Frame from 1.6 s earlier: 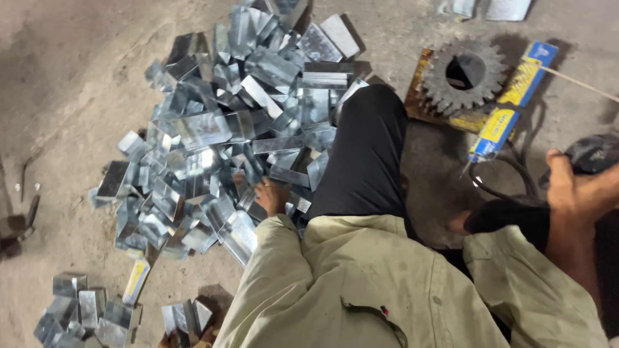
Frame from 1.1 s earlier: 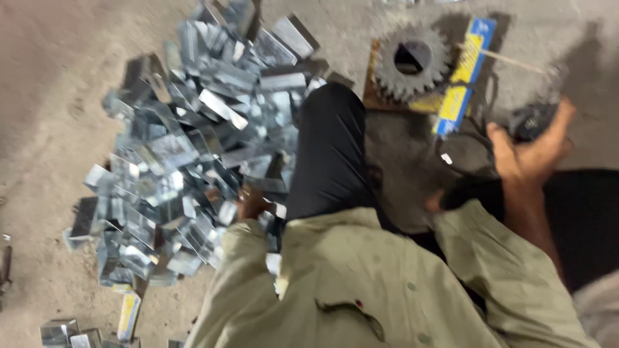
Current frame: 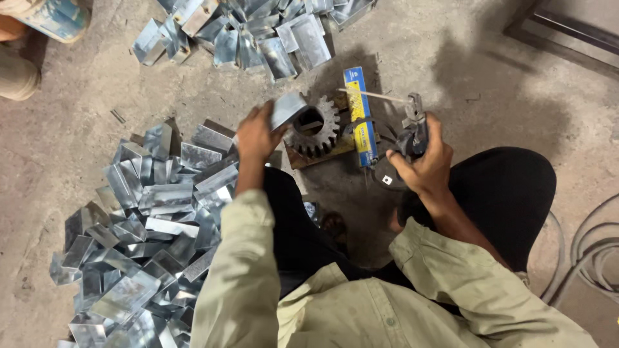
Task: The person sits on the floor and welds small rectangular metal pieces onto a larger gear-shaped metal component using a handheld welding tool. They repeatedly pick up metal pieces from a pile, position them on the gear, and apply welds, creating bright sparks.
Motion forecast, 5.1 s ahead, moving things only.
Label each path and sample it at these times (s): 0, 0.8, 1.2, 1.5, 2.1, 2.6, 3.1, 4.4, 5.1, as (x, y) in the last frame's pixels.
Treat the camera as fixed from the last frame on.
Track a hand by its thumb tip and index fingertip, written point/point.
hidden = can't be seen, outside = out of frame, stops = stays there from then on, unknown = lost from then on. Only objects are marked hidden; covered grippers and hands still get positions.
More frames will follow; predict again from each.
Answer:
black welding electrode holder with rod: (416, 131) (401, 128) (402, 128) (402, 128) (402, 126) (415, 123) (417, 122) (403, 127) (411, 122)
rectangular folded silver metal piece: (285, 110) (307, 99) (307, 99) (307, 99) (307, 99) (307, 99) (308, 100) (304, 89) (304, 89)
left hand: (292, 129)/(271, 101) (307, 141)/(296, 128) (296, 142)/(293, 139) (289, 138)/(288, 135) (291, 138)/(284, 134) (270, 137)/(251, 131) (318, 108)/(306, 80) (308, 122)/(309, 123) (303, 138)/(303, 138)

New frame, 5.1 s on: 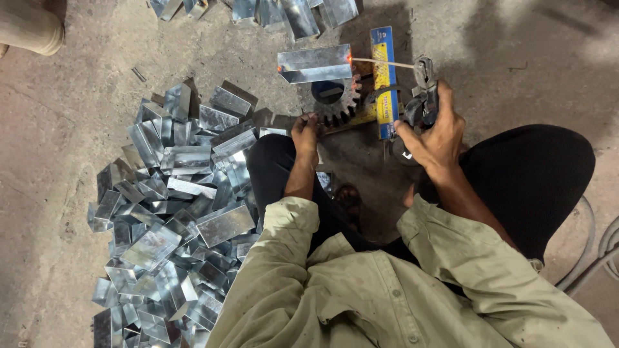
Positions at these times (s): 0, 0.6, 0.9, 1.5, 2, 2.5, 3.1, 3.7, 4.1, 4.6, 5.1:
black welding electrode holder with rod: (427, 99) (428, 96) (443, 90) (443, 94) (442, 93) (428, 102) (423, 101) (419, 103) (418, 102) (418, 101) (435, 98)
left hand: (315, 115)/(315, 115) (316, 114)/(316, 112) (310, 91)/(317, 94) (330, 78)/(319, 55) (320, 60)/(318, 48) (330, 64)/(329, 51) (329, 116)/(327, 106) (307, 108)/(307, 104) (306, 107)/(307, 103) (308, 110)/(309, 104) (315, 73)/(287, 50)
right hand: (399, 119)/(434, 79) (402, 117)/(430, 87) (410, 110)/(449, 76) (412, 112)/(452, 76) (411, 113)/(453, 72) (402, 118)/(436, 81) (399, 118)/(435, 80) (396, 124)/(433, 79) (395, 123)/(431, 80) (398, 123)/(430, 82) (406, 116)/(450, 77)

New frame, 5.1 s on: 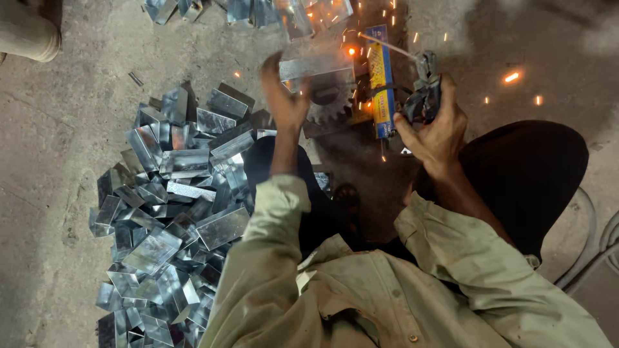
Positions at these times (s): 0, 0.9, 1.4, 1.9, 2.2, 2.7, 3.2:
black welding electrode holder with rod: (427, 94) (412, 97) (405, 102) (410, 101) (405, 101) (407, 102) (433, 89)
left hand: (308, 72)/(279, 51) (315, 61)/(306, 59) (307, 111)/(309, 111) (307, 114)/(307, 112) (306, 114)/(307, 113) (310, 115)/(311, 112) (301, 104)/(305, 101)
right hand: (398, 113)/(440, 72) (385, 117)/(420, 71) (384, 124)/(417, 79) (386, 124)/(418, 78) (386, 126)/(418, 80) (391, 124)/(412, 89) (404, 113)/(441, 70)

